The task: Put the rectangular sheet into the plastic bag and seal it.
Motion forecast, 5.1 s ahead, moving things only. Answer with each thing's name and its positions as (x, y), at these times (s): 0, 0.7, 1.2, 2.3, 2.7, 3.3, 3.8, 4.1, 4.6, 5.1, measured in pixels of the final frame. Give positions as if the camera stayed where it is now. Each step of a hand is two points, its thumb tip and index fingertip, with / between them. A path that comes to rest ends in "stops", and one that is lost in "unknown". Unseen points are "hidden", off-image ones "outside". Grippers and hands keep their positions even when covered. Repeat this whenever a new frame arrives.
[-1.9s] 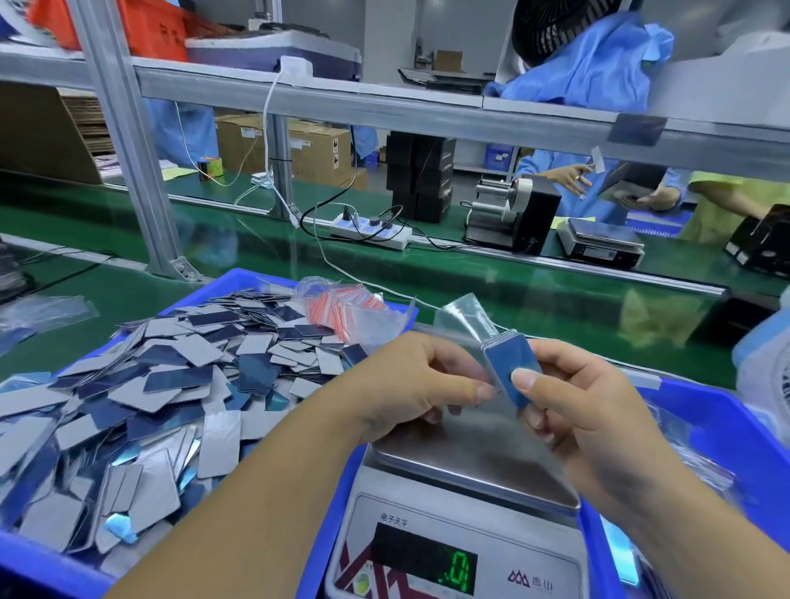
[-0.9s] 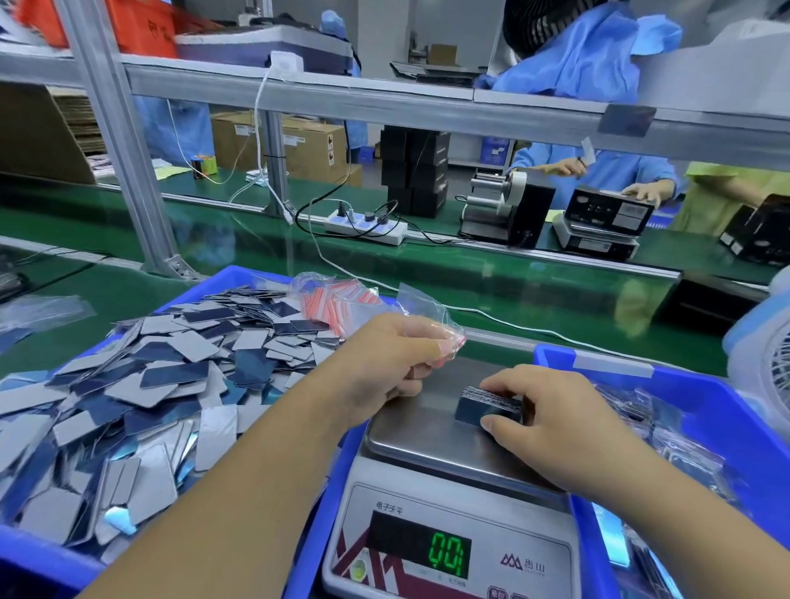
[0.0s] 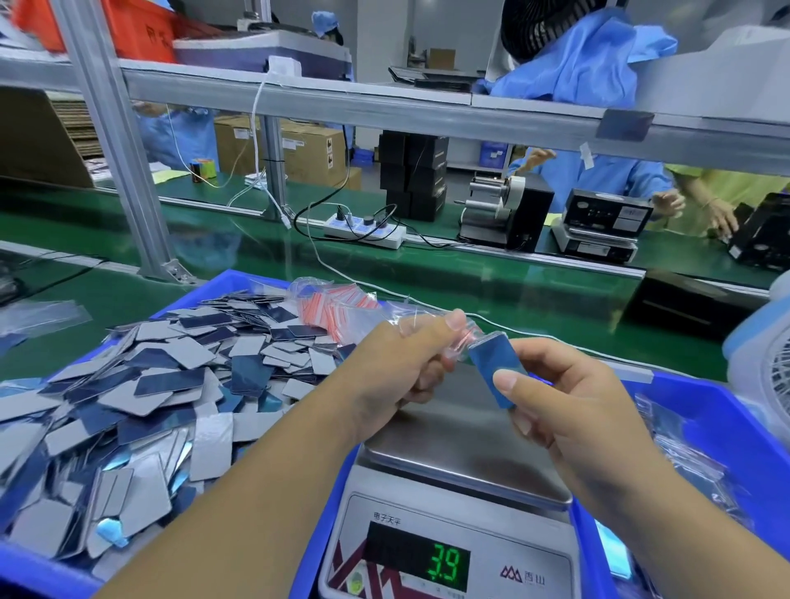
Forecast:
stack of blue rectangular sheets: (497, 367) (488, 382) (485, 341) (485, 396) (491, 406) (482, 402) (482, 413) (483, 415) (492, 420) (479, 418)
small clear zip bag: (432, 327) (440, 321) (432, 302) (485, 385) (491, 397) (484, 393) (482, 404) (483, 408) (491, 414) (479, 414)
left hand: (466, 314)/(454, 347) (482, 359)/(494, 357) (477, 339)/(478, 341) (492, 383)/(505, 356) (481, 367)/(484, 368) (475, 354)/(475, 361) (487, 372)/(488, 376) (493, 377)/(492, 381) (479, 367)/(480, 370) (409, 318)/(417, 325)
right hand: (497, 383)/(486, 357) (485, 393)/(470, 368) (506, 385)/(506, 352) (497, 375)/(499, 357) (502, 378)/(507, 346) (509, 373)/(526, 353) (497, 380)/(512, 362) (496, 379)/(519, 359) (506, 375)/(537, 362) (505, 383)/(508, 385)

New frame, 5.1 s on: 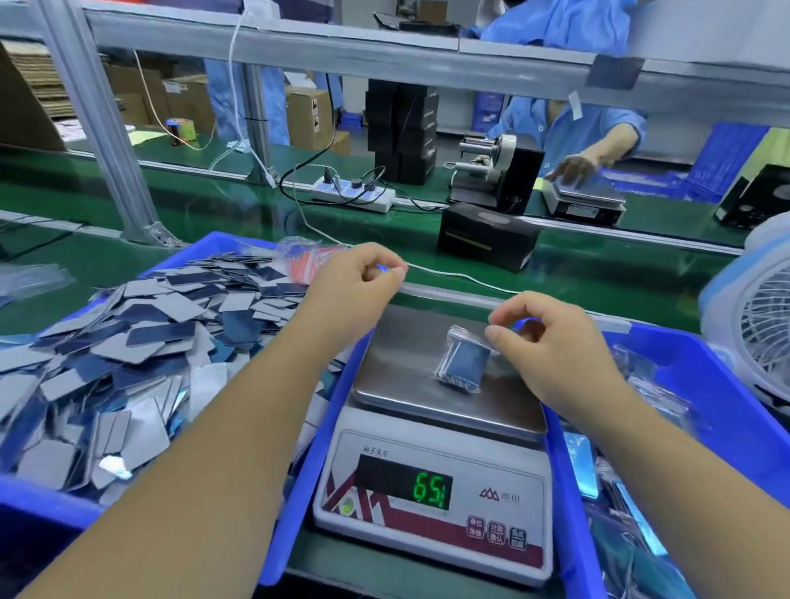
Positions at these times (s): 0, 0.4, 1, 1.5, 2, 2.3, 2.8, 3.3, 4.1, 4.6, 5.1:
left hand: (396, 270)/(404, 275) (330, 334)/(335, 335) (307, 437)/(322, 375) (300, 432)/(312, 381) (296, 423)/(312, 380) (294, 420)/(324, 386) (286, 448)/(332, 386) (308, 434)/(338, 388) (285, 431)/(300, 395) (297, 354)/(321, 337) (320, 347)/(332, 349)
right hand: (488, 329)/(491, 330) (493, 328)/(492, 330) (488, 332)/(490, 337) (486, 336)/(487, 342) (483, 338)/(484, 346) (482, 340)/(482, 346) (481, 343)/(483, 351) (477, 344)/(481, 352) (478, 351)/(478, 355) (477, 343)/(480, 348) (439, 386)/(445, 338)

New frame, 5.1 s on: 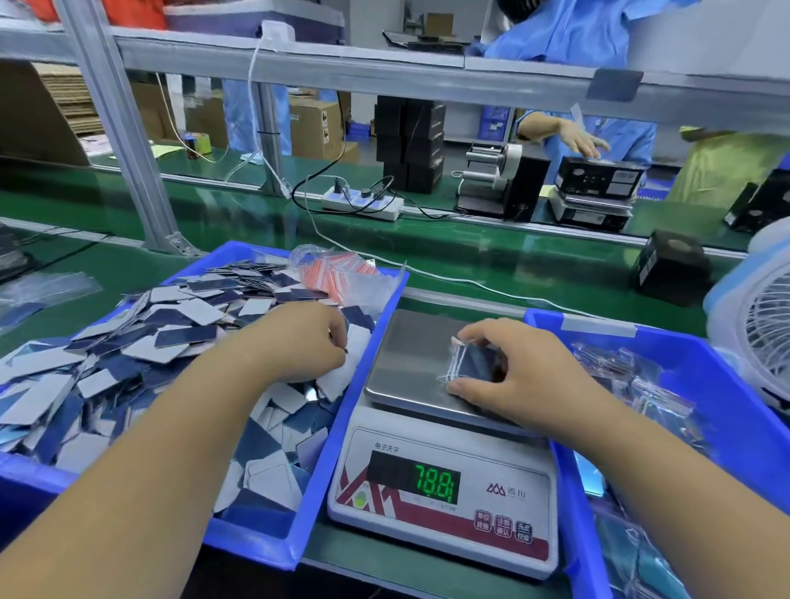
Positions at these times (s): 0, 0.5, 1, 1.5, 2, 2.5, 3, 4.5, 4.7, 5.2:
left hand: (334, 349)/(345, 351) (343, 362)/(340, 351) (345, 394)/(327, 367) (319, 364)/(303, 343) (307, 410)/(308, 377) (309, 420)/(305, 390) (310, 420)/(303, 384) (444, 354)/(449, 333) (419, 342)/(427, 322) (341, 465)/(318, 414)
right hand: (447, 385)/(453, 340) (551, 367)/(587, 380) (537, 339)/(536, 353) (515, 351)/(513, 365) stops

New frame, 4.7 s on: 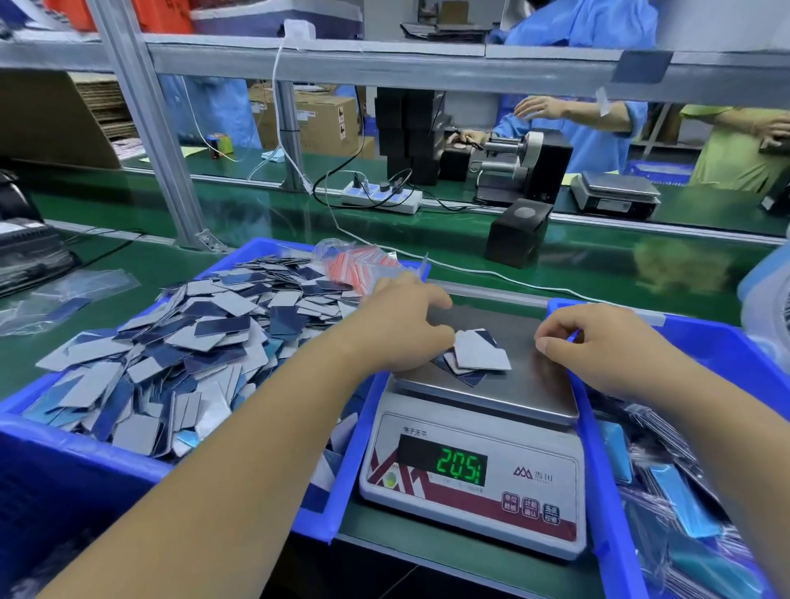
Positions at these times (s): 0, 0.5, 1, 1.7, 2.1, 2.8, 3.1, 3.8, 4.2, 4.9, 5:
grey rectangular sheet: hidden hidden (337, 429) (329, 427) (348, 353) (503, 312) (484, 304) (489, 316) (513, 302) (480, 345) (480, 345)
grey rectangular sheet: hidden hidden hidden hidden hidden (478, 340) (459, 336) (463, 346) (431, 316) (453, 324) (456, 326)
left hand: (444, 330)/(451, 312) (371, 447)/(347, 400) (324, 423)/(328, 412) (309, 418)/(323, 410) (325, 362)/(338, 344) (490, 324)/(489, 313) (475, 321)/(472, 303) (477, 331)/(492, 296) (435, 300)/(451, 274) (371, 306)/(391, 309) (387, 290)/(414, 286)
right hand: (539, 338)/(537, 351) (535, 340)/(534, 353) (537, 340)/(535, 354) (535, 341)/(535, 354) (533, 342)/(533, 353) (535, 341)/(537, 353) (536, 341)/(539, 353) (514, 319)/(512, 310) (528, 306)/(528, 293) (519, 319)/(512, 315) (523, 319)/(520, 325)

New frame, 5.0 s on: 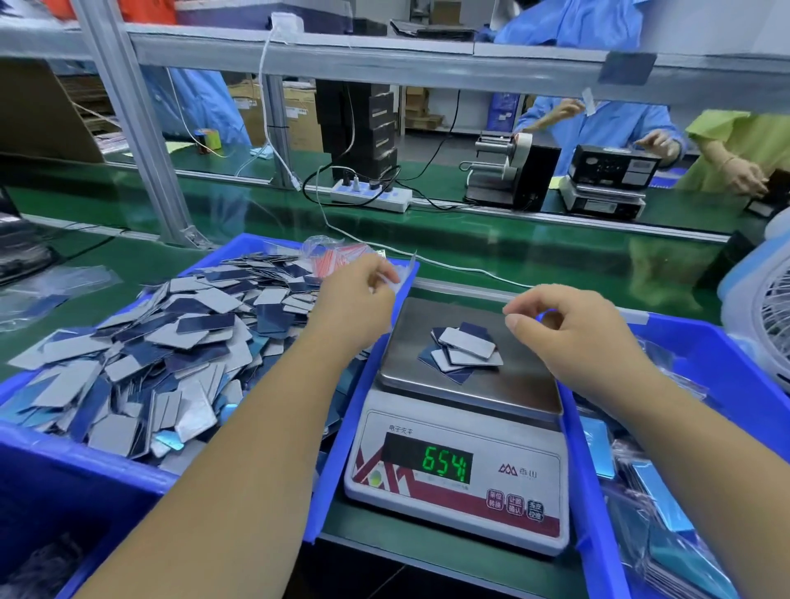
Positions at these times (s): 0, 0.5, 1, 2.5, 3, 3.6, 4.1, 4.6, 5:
bunch of grey and blue rectangular sheets: (460, 353) (460, 353) (460, 353) (473, 349) (484, 344) (482, 323) (480, 331) (486, 331) (482, 339)
grey rectangular sheet: (442, 322) (460, 329) (463, 337) hidden hidden hidden hidden hidden hidden
left hand: (374, 287)/(401, 283) (488, 284)/(491, 274) (427, 289)/(440, 283) (477, 387)/(442, 343) (476, 379)/(464, 337) (470, 340)/(484, 321) (472, 339)/(491, 310) (469, 309)/(485, 308) (438, 294)/(458, 289)
right hand: (509, 316)/(506, 322) (455, 341)/(469, 335) (499, 346)/(479, 342) (472, 353)/(480, 325) (478, 355)/(495, 327) (473, 349)/(491, 320) (468, 348)/(470, 304) (478, 347)/(475, 288) (482, 349)/(483, 297)

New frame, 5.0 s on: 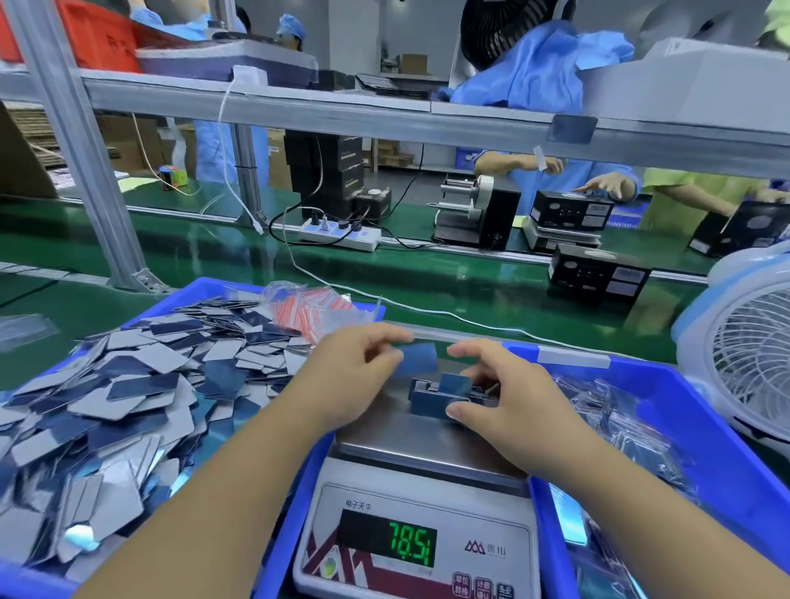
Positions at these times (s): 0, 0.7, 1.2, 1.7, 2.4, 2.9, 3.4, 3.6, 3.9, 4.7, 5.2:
bunch of grey and blue rectangular sheets: (444, 398) (441, 395) (447, 390) (447, 395) (450, 390) (463, 386) (445, 402) stops
left hand: (399, 348)/(419, 343) (421, 348)/(414, 383) (437, 402)/(466, 363) (442, 395)/(458, 374) (441, 393)/(457, 365) (441, 413)/(441, 343) (362, 336)/(378, 329) (328, 352)/(345, 332) (323, 373)/(329, 365) (310, 349)/(324, 346) (319, 307)/(334, 312)
right hand: (445, 406)/(445, 352) (446, 405)/(429, 373) (439, 400)/(430, 365) (475, 376)/(474, 379) (447, 404)/(444, 381) (451, 395)/(440, 374) (457, 375)/(453, 369) (473, 368)/(470, 368) (474, 372)/(473, 377) (460, 388)/(459, 390) (444, 383)/(452, 389)

